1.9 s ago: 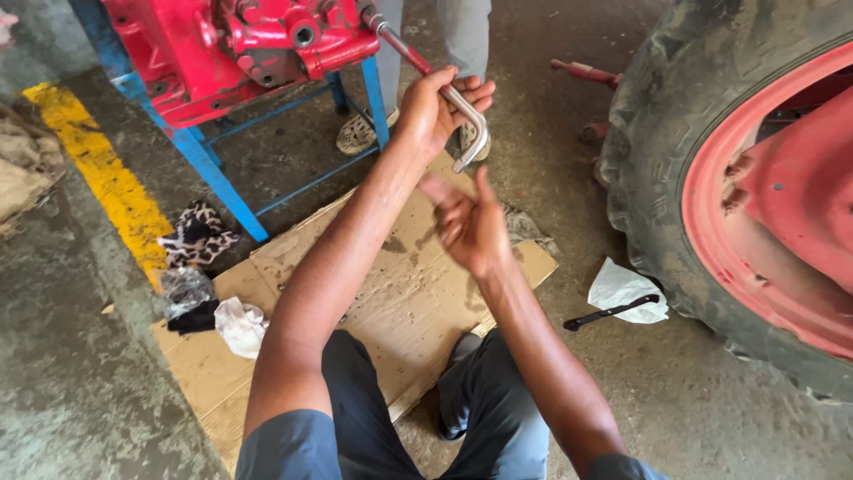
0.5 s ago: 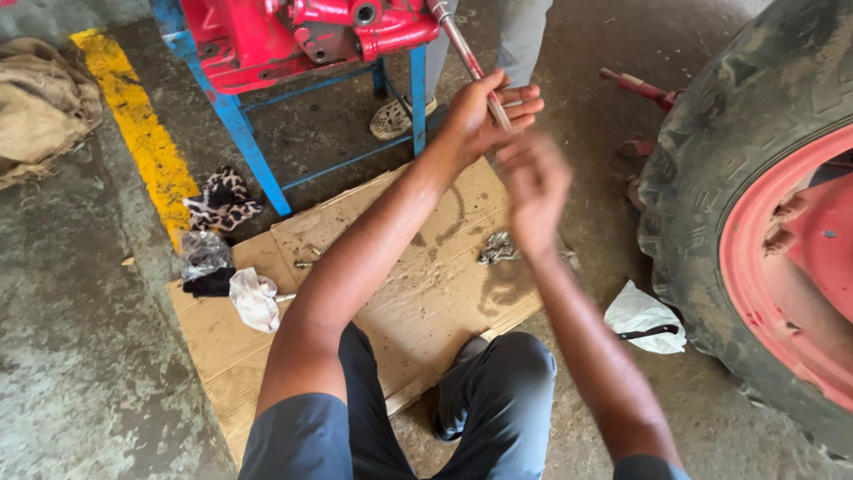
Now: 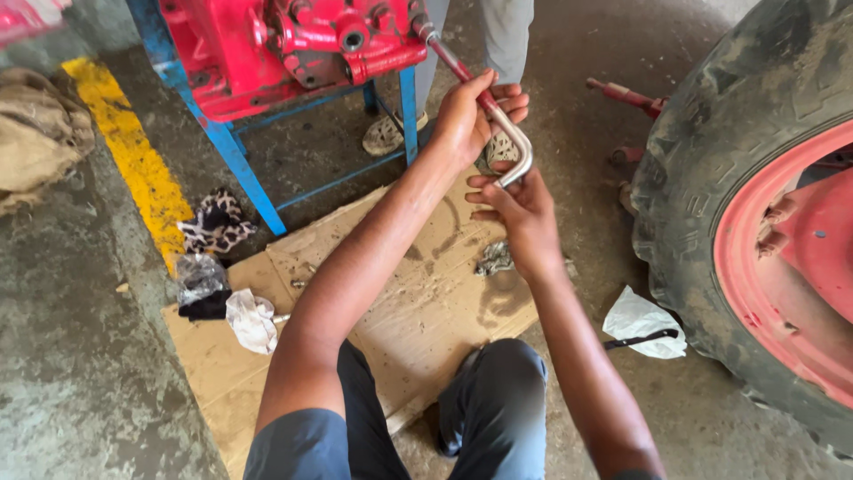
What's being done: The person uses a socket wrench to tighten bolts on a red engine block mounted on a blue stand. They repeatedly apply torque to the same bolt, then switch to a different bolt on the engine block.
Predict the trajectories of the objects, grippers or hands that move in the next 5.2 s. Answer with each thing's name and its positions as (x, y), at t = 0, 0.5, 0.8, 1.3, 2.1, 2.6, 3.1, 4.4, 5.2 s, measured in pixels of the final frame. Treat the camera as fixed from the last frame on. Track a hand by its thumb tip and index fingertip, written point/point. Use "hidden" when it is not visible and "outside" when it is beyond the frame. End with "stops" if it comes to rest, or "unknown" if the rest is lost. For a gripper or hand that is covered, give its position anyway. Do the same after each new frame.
L-shaped chrome and red socket wrench: (480, 96) (479, 89) (455, 97) (505, 135) (500, 141) (483, 114) (470, 105) (479, 103) (486, 98)
silver socket extension bar: (279, 319) (279, 319) (279, 319) (279, 319) (302, 316) (366, 237) (417, 216) (454, 225) (489, 206)
left hand: (486, 71)/(495, 78) (489, 82)/(496, 88) (480, 97)/(492, 114) (502, 100)/(523, 124) (296, 301)/(290, 303) (373, 254)/(374, 246) (432, 202)/(431, 192) (441, 229)/(449, 221) (494, 215)/(488, 200)
right hand: (497, 189)/(498, 173) (595, 96)/(582, 90) (474, 158)/(459, 155) (554, 177)/(504, 162) (505, 178)/(489, 166) (510, 140)/(477, 145) (497, 127)/(471, 135) (517, 133)/(482, 138) (539, 132)/(495, 129)

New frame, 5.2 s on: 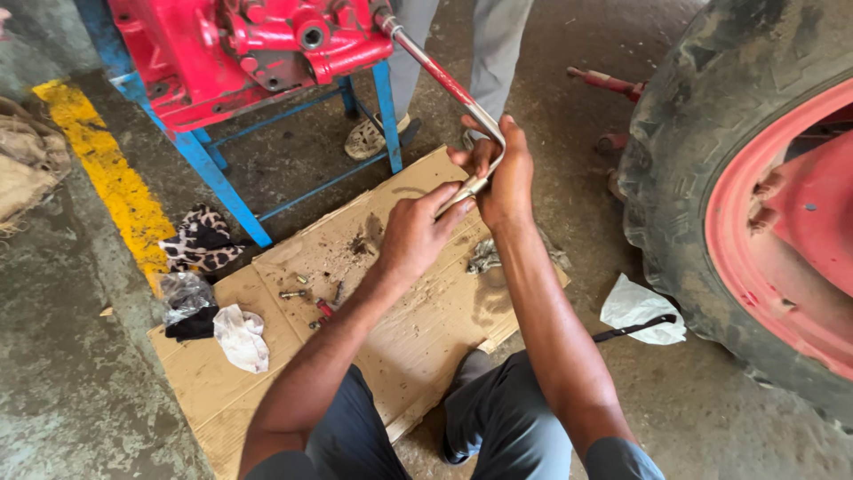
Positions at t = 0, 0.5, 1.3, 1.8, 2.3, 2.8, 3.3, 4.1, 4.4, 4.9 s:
silver socket extension bar: (453, 199) (455, 211) (575, 33) (477, 166) (449, 205) (431, 162) (570, 20) (435, 199) (503, 220) (441, 206)
left hand: (470, 209)/(464, 194) (440, 148)/(449, 157) (475, 91)/(492, 105) (457, 84)/(470, 98) (449, 58)/(469, 84) (462, 59)/(487, 79) (449, 71)/(471, 89) (459, 78)/(478, 93) (455, 73)/(466, 88) (476, 86)/(489, 106)
right hand: (511, 119)/(465, 120) (457, 155)/(459, 145) (559, 76)/(558, 59) (528, 164)/(502, 169) (430, 221)/(422, 203) (461, 180)/(450, 167) (518, 126)/(522, 90) (481, 201)/(457, 186) (482, 197)/(461, 190) (455, 241)/(427, 237)

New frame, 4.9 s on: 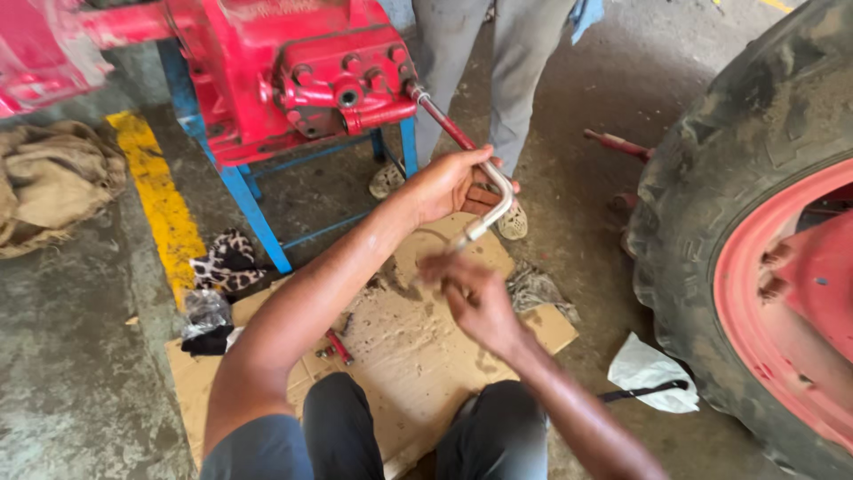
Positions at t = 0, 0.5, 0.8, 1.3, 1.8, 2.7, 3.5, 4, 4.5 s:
L-shaped chrome and red socket wrench: (472, 151) (461, 157) (452, 165) (435, 178) (439, 157) (490, 118) (133, 19) (245, 53) (152, 58)
silver socket extension bar: (440, 257) (468, 215) (469, 264) (492, 251) (492, 184) hidden (67, 276) (207, 331) (210, 378)
left hand: (488, 150)/(499, 168) (486, 177)/(500, 184) (480, 174)/(483, 191) (458, 191)/(462, 201) (486, 180)/(486, 182) (518, 146)/(526, 153) (152, 127)/(192, 131) (252, 182)/(274, 174) (331, 106)/(340, 145)
right hand: (457, 289)/(431, 283) (480, 230)/(468, 212) (464, 282)/(441, 276) (487, 252)/(472, 238) (491, 186)/(476, 180) (537, 164)/(501, 169) outside outside/(211, 14) outside

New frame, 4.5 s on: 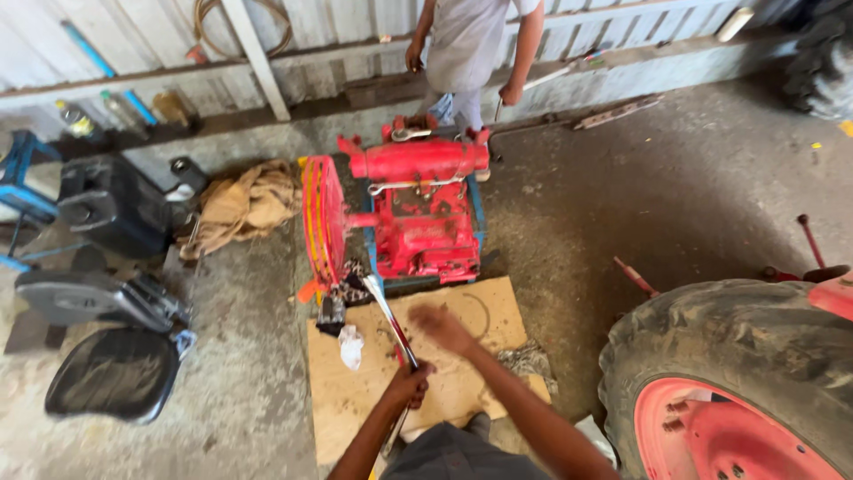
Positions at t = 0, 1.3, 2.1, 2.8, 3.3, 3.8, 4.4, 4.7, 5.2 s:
L-shaped chrome and red socket wrench: (395, 327) (382, 341) (426, 338) (430, 329) (408, 344) (408, 344) (416, 347) (412, 338) (419, 345)
silver socket extension bar: (397, 427) (384, 442) (399, 436) (407, 426) (388, 439) (384, 438) (390, 443) (391, 432) (385, 430)
left hand: (437, 359)/(437, 364) (414, 366)/(411, 370) (402, 366)/(404, 362) (392, 352)/(401, 364) (377, 363)/(388, 365) (379, 360)/(389, 358) (388, 360)/(396, 355) (388, 355)/(395, 348) (399, 361)/(408, 351)
right hand: (404, 317)/(395, 305) (442, 189)/(437, 164) (440, 308)/(431, 309) (443, 298)/(429, 310) (458, 260)/(449, 262) (442, 303)/(433, 304) (441, 304)/(432, 304) (447, 298)/(445, 295) (456, 293)/(443, 298)

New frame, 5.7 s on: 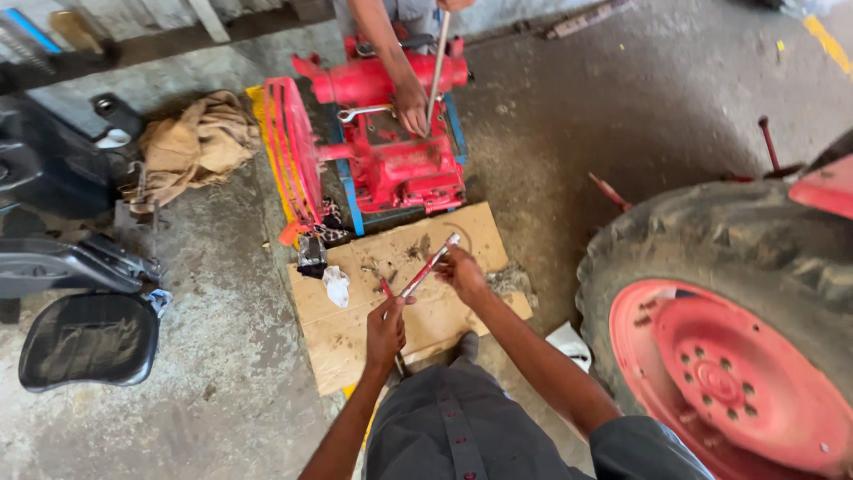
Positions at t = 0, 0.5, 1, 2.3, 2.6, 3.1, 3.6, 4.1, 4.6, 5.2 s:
L-shaped chrome and red socket wrench: (420, 275) (448, 287) (458, 266) (440, 285) (437, 283) (435, 284) (431, 286) (432, 282) stops
left hand: (398, 299)/(414, 303) (456, 327)/(443, 310) (463, 285)/(456, 284) (439, 303)/(433, 306) (436, 299)/(430, 303) (434, 298)/(430, 303) (429, 299)/(424, 304) (430, 294)/(425, 299) (436, 285)/(431, 292) (435, 293)/(430, 298)
right hand: (443, 234)/(431, 242) (450, 266)/(442, 264) (458, 210)/(464, 213) (454, 208)/(467, 207) (451, 202)/(461, 208) (453, 204)/(463, 208) (454, 208)/(468, 207) (453, 207)/(460, 210) stops

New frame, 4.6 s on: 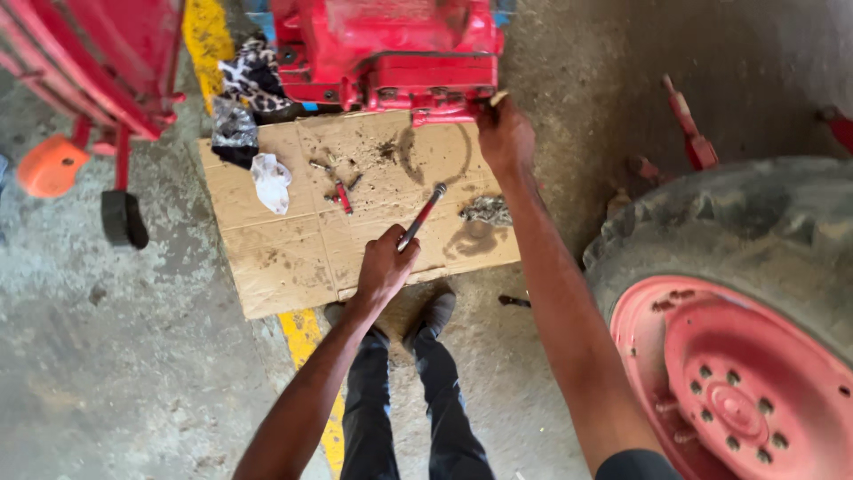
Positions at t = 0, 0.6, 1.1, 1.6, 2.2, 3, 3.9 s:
L-shaped chrome and red socket wrench: (420, 220) (415, 225) (416, 231) (412, 220) (404, 217) (397, 218) (376, 224)
left hand: (414, 239)/(404, 245) (410, 246)/(401, 251) (410, 250)/(404, 254) (406, 239)/(395, 248) (399, 238)/(392, 245) (392, 238)/(385, 246) (369, 245)/(362, 253)
right hand: (477, 103)/(488, 102) (474, 101)/(482, 103) (478, 108)/(491, 108) (475, 112)/(495, 109) (484, 116)/(493, 110) (492, 112)/(490, 114) (498, 122)/(487, 129)

